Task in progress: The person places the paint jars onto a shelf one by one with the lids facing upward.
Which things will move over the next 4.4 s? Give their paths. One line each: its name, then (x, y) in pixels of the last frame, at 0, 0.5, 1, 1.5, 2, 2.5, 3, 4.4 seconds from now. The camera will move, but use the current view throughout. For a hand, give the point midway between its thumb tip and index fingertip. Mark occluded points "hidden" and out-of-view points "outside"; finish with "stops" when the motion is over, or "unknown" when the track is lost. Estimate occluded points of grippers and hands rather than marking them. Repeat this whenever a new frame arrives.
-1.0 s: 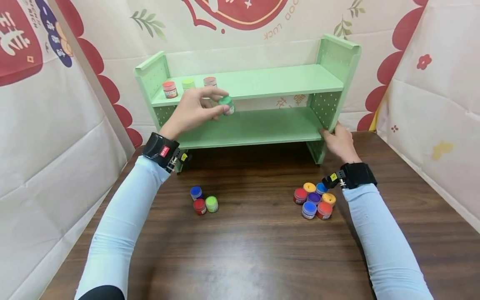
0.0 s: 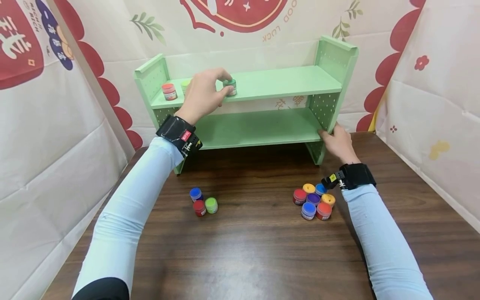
lime green paint jar: (211, 205) (211, 205) (211, 205) (211, 205) (211, 205) (211, 205) (211, 205) (217, 192)
left hand: (241, 85) (241, 83) (237, 89) (237, 133) (236, 150) (236, 182) (232, 199) (228, 187)

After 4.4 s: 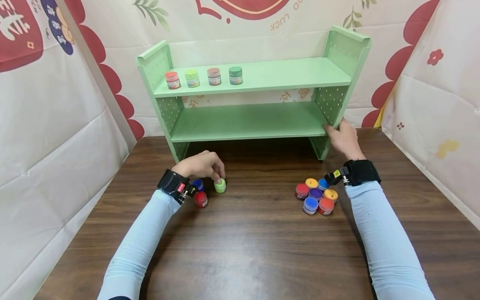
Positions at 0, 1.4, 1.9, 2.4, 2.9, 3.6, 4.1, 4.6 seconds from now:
lime green paint jar: (220, 185) (224, 178) (224, 178) (223, 176) (226, 169) (242, 125) (251, 80) (255, 79)
left hand: (230, 181) (234, 175) (233, 177) (232, 173) (236, 166) (251, 123) (262, 77) (267, 74)

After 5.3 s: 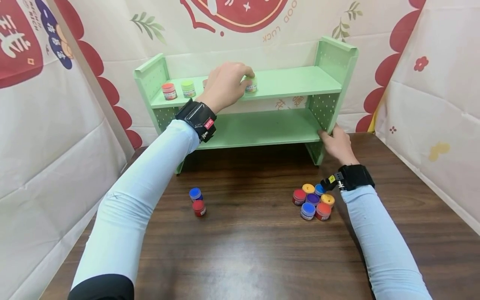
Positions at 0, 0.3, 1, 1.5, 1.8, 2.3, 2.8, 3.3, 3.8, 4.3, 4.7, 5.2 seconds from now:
dark blue paint jar: (196, 194) (196, 194) (196, 194) (196, 194) (196, 194) (196, 194) (196, 194) (196, 194) (195, 194) (204, 189) (212, 184) (212, 184)
left hand: (260, 79) (261, 79) (261, 83) (260, 83) (255, 99) (239, 132) (228, 156) (218, 175) (204, 191) (212, 186) (219, 183) (222, 183)

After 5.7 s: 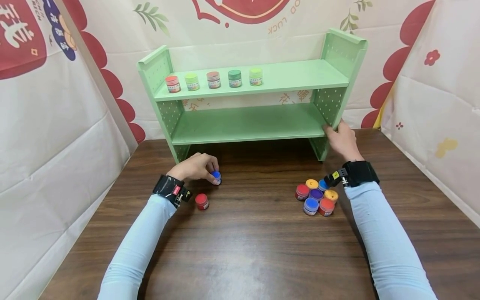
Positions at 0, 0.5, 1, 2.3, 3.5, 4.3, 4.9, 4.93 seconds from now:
dark blue paint jar: (216, 178) (216, 176) (216, 175) (224, 169) (264, 128) (276, 80) stops
left hand: (226, 177) (226, 174) (226, 173) (234, 166) (272, 125) (285, 78) (291, 76) (291, 76)

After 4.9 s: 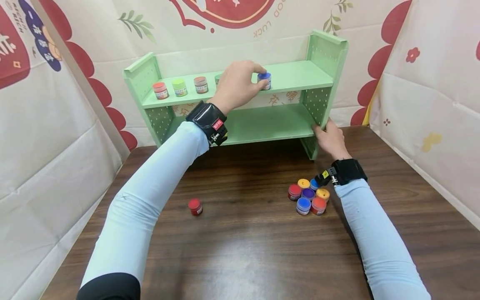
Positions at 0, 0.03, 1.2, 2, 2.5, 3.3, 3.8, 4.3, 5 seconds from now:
left hand: (276, 78) (276, 78) (274, 74) (265, 81) (254, 109) (229, 149) (216, 181) (205, 198) (207, 200)

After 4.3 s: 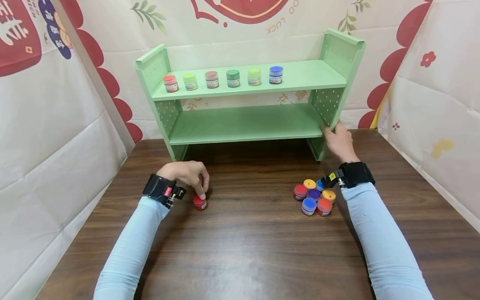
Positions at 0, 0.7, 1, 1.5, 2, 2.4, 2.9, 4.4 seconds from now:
dark red paint jar: (200, 202) (200, 202) (200, 201) (207, 191) (216, 179) (220, 177) (220, 177) (254, 148)
left hand: (211, 195) (213, 197) (214, 195) (219, 184) (229, 177) (231, 175) (231, 176) (266, 146)

